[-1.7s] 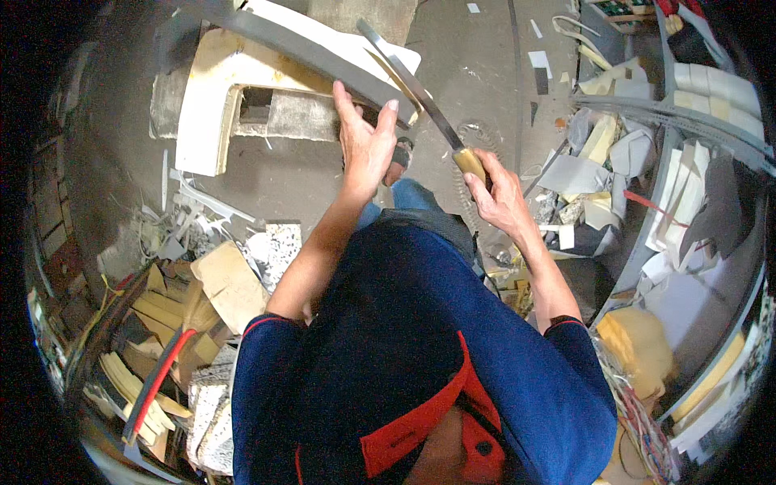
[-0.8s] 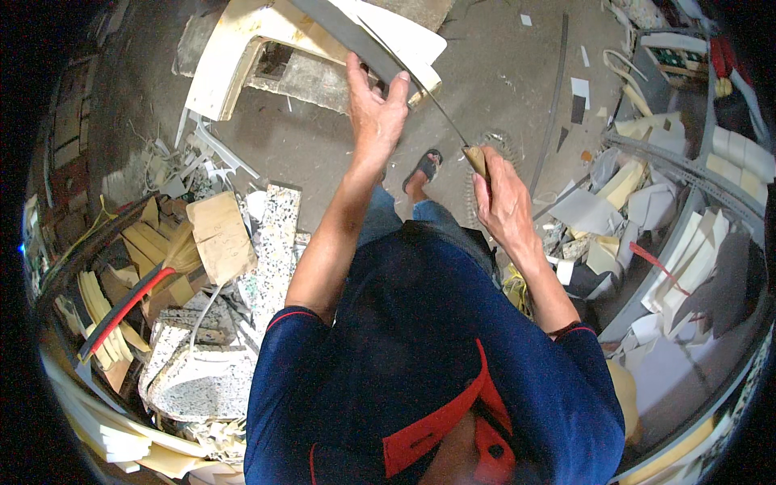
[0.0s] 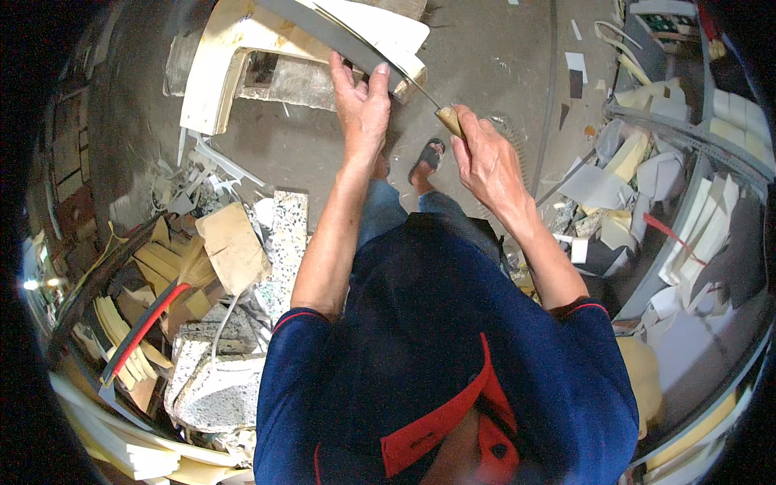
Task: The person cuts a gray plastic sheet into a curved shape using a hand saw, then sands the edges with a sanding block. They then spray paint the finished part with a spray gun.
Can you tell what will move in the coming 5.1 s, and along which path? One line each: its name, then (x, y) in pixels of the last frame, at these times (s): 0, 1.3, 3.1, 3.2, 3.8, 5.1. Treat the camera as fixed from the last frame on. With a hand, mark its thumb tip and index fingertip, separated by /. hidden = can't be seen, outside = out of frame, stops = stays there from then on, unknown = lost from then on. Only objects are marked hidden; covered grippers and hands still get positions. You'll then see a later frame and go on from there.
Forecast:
long knife with wooden handle: (412, 82) (420, 48) (547, 104) (545, 98) (507, 82) (530, 35)
L-shaped plywood panel with gray foam edge: (325, 22) (282, 9) outside outside outside (247, 26)
left hand: (385, 65)/(333, 51) (398, 81)/(354, 58) (348, 8)/(348, 17) (325, 10)/(329, 18) unknown
right hand: (457, 141)/(459, 113) (419, 73)/(429, 59) (509, 143)/(512, 140) (508, 138)/(511, 135) (470, 100)/(471, 106) (484, 49)/(479, 70)

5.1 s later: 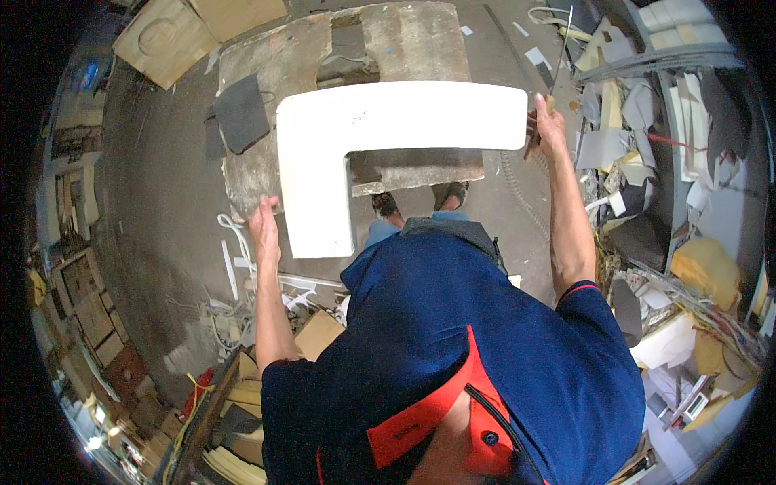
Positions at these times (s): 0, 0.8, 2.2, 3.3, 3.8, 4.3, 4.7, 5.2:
long knife with wooden handle: (557, 75) (571, 171) (631, 149) (678, 200) hidden hidden hidden hidden
metal spray gun with canister and coiled hose: hidden hidden hidden (575, 242) (575, 242) (575, 242) (565, 239) (603, 173)
left hand: (261, 200)/(272, 201) (514, 195)/(504, 196) (572, 169)/(557, 177) (531, 204)/(522, 209) (525, 219)/(510, 225) (481, 251)/(471, 262) (495, 263)/(481, 266) (496, 281)/(485, 291)
right hand: (536, 97)/(531, 112) (573, 187)/(575, 180) (626, 164)/(626, 152) (672, 206)/(671, 209) (624, 242)/(629, 244) (560, 252)/(556, 256) (559, 253)/(556, 254) (598, 196)/(595, 187)

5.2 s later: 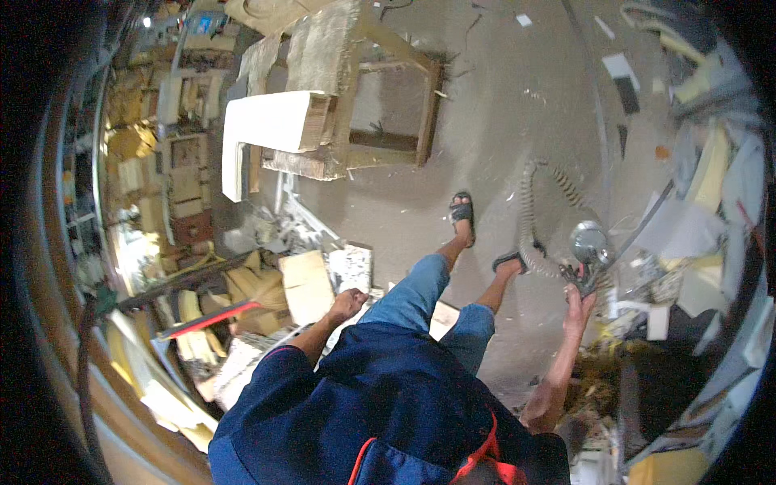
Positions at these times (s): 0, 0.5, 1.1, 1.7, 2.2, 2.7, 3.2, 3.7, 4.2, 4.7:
metal spray gun with canister and coiled hose: (588, 252) (365, 117) (333, 100) (339, 107) (339, 147) (299, 200) (268, 295) (272, 265) (290, 208) (272, 213)
left hand: (367, 295)/(361, 298) (372, 280)/(376, 284) (431, 349)/(437, 356) (436, 348)/(446, 351) (418, 339)/(424, 342) (290, 252)/(290, 249) (268, 301)/(269, 293) (262, 286)/(253, 267) (272, 244)/(273, 238) (276, 239)/(278, 241)
right hand: (570, 286)/(583, 270) (381, 147)/(399, 112) (349, 99)/(344, 83) (338, 105)/(354, 93) (343, 142)/(359, 135) (306, 205)/(319, 190) (299, 288)/(290, 271) (287, 266)/(294, 253) (290, 205)/(313, 203) (275, 213)/(291, 214)

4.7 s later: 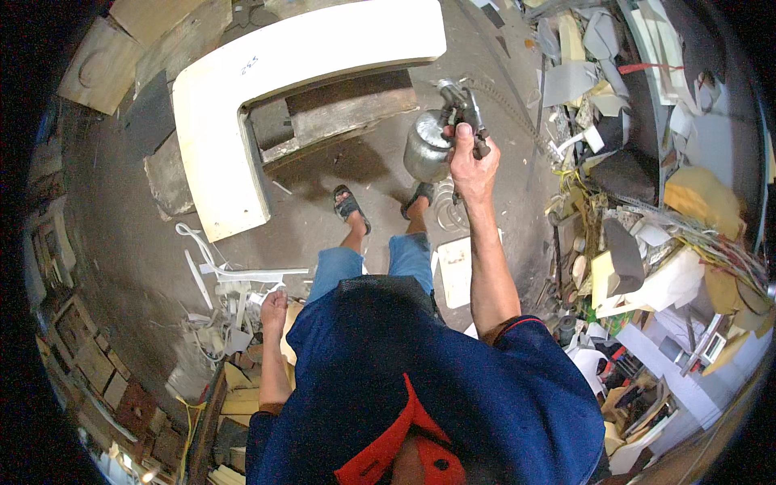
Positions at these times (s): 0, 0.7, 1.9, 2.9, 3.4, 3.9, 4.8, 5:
L-shaped plywood panel with gray foam edge: (261, 67) (261, 67) (261, 67) (261, 67) (250, 71) (237, 67) (241, 40) (236, 24)
metal spray gun with canister and coiled hose: (443, 133) (377, 130) (328, 224) (264, 218) (255, 168) (266, 143) (205, 172) (194, 149)
left hand: (283, 294)/(284, 298) (290, 308)/(291, 308) (373, 313)/(374, 312) (344, 295)/(348, 296) (246, 238)/(267, 206) (225, 235)/(224, 195) (193, 239)/(192, 191) (192, 235)/(190, 191)
right hand: (459, 124)/(450, 133) (384, 123)/(389, 124) (331, 225)/(329, 203) (237, 223)/(269, 190) (233, 152)/(270, 152) (252, 129)/(287, 130) (176, 156)/(240, 146) (159, 113)/(223, 117)

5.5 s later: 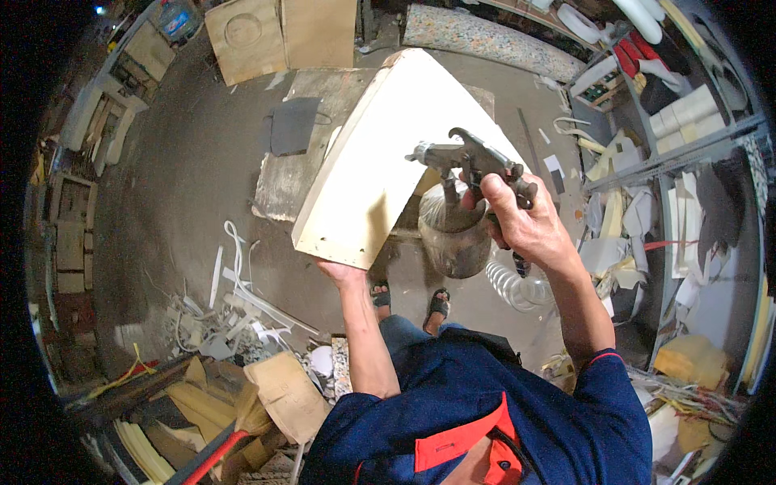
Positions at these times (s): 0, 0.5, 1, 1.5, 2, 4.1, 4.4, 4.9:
L-shaped plywood panel with gray foam edge: (412, 121) (409, 123) (428, 139) (429, 138) (419, 137) (424, 147) (423, 146) (409, 152)
metal spray gun with canister and coiled hose: (458, 201) (490, 168) (517, 208) (539, 245) (547, 258) (484, 253) (497, 263) (535, 274)
left hand: (305, 237)/(318, 207) (302, 236)/(316, 207) (295, 238)/(307, 209) (290, 239)/(298, 211) (287, 239)/(292, 213) (299, 241)/(311, 212) (291, 238)/(303, 209) (300, 240)/(309, 216)
right hand: (480, 175)/(469, 190) (539, 122)/(507, 142) (580, 172)/(542, 185) (588, 217)/(559, 227) (588, 234)/(566, 243) (507, 244)/(492, 255) (533, 247)/(510, 253) (549, 258)/(539, 271)

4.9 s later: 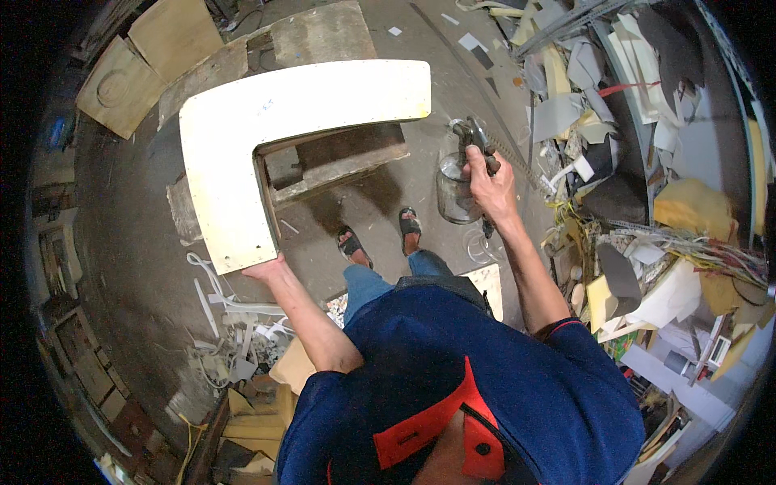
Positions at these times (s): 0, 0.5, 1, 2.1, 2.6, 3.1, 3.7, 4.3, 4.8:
L-shaped plywood panel with gray foam edge: (269, 112) (253, 124) (271, 124) (271, 124) (271, 124) (271, 124) (271, 124) (271, 124) hidden
metal spray gun with canister and coiled hose: (464, 172) (382, 187) (266, 295) (609, 205) (603, 186) (558, 172) (555, 164) stops
left hand: (221, 253)/(221, 224) (234, 262)/(244, 228) (310, 333)/(323, 334) (371, 237)/(372, 249) (426, 169)/(419, 179) (508, 181)/(494, 176) (517, 193)/(503, 190) (507, 186)/(497, 186) (521, 139)/(511, 138)
right hand: (471, 149)/(470, 166) (405, 162)/(406, 171) (288, 267)/(297, 250) (588, 208)/(588, 201) (591, 198)/(590, 203) (546, 188)/(544, 191) (546, 173)/(544, 176) (543, 169)/(539, 180) (587, 177)/(585, 177)

